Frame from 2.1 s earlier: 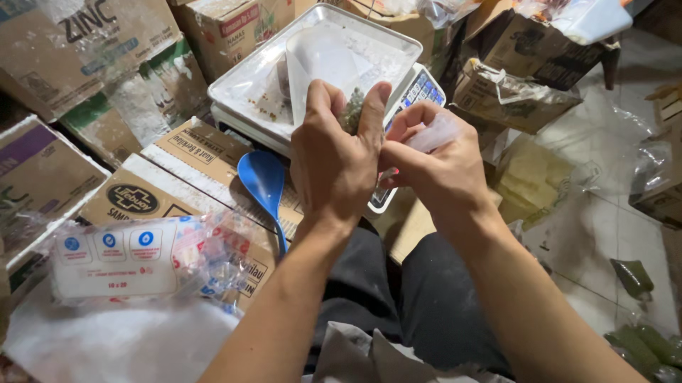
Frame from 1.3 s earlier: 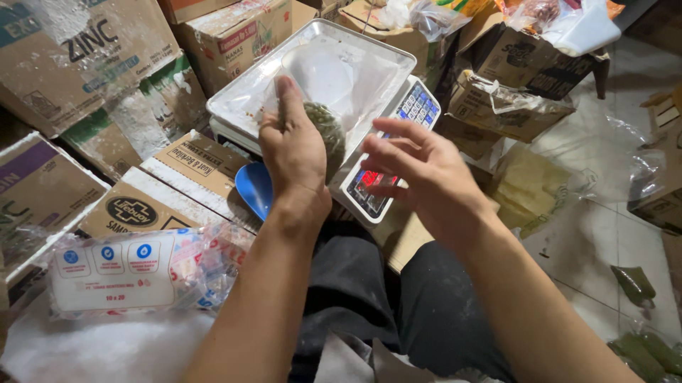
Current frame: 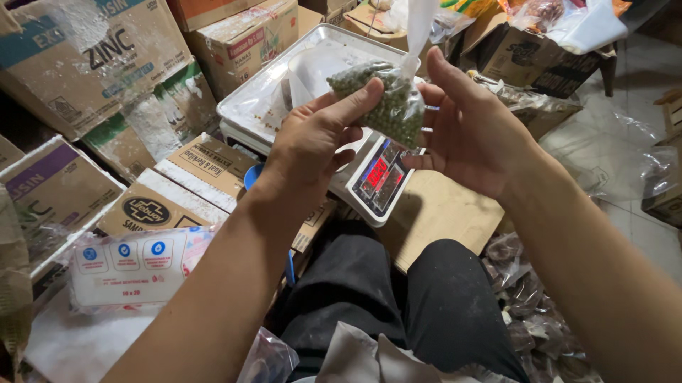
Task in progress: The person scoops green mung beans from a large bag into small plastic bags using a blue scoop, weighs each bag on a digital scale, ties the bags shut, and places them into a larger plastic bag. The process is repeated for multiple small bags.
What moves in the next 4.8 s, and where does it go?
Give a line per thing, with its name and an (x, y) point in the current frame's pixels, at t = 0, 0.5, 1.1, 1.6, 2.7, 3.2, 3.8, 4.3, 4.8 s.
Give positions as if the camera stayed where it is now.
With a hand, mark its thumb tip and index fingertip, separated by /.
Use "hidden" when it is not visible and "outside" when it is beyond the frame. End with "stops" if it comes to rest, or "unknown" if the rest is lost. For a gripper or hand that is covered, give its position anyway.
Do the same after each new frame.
small plastic bag of green mung beans: (388, 103) (396, 114) (395, 138) (389, 159) (372, 174) (384, 161) (368, 146) (362, 145) (339, 121)
left hand: (376, 90)/(375, 100) (363, 70)/(384, 111) (370, 93)/(383, 137) (378, 118)/(382, 158) (364, 134)/(371, 156) (389, 151)/(384, 187) (360, 128)/(369, 174) (338, 118)/(361, 150) (357, 116)/(352, 99)
right hand: (439, 53)/(392, 96) (410, 122)/(394, 121) (417, 136)/(395, 141) (406, 138)/(383, 145) (390, 140)/(367, 148) (400, 130)/(379, 143) (404, 142)/(376, 165) (382, 142)/(361, 163) (389, 143)/(362, 143)

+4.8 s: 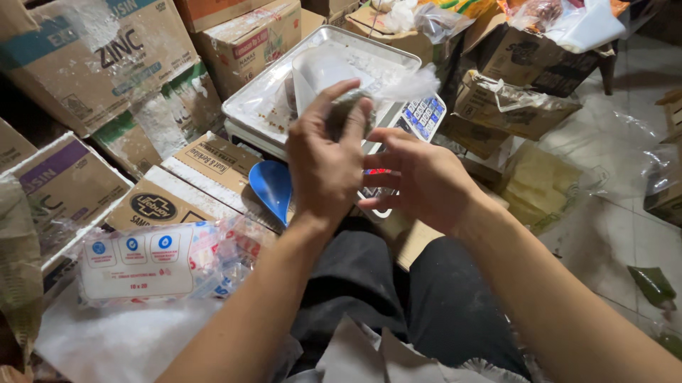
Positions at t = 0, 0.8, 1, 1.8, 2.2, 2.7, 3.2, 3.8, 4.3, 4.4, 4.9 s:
small plastic bag of green mung beans: (347, 113) (451, 112) (466, 93) (519, 58) (565, 21) (571, 19) (578, 17) stops
left hand: (365, 108)/(360, 93) (446, 119)/(441, 93) (459, 107)/(452, 83) (525, 81)/(512, 67) (507, 93)/(495, 77) (484, 101)/(473, 88) (488, 105)/(478, 92) (521, 108)/(521, 105) (571, 107)/(550, 70) (566, 101)/(542, 66) (498, 61)/(478, 20)
right hand: (396, 135)/(369, 136) (448, 109)/(431, 112) (457, 112)/(452, 110) (525, 67)/(514, 69) (576, 31)/(574, 31) (606, 8)/(601, 10) (613, 10)/(599, 17) (542, 69)/(539, 70) (545, 82)/(480, 85) (547, 86)/(481, 89) (490, 63)/(447, 51)

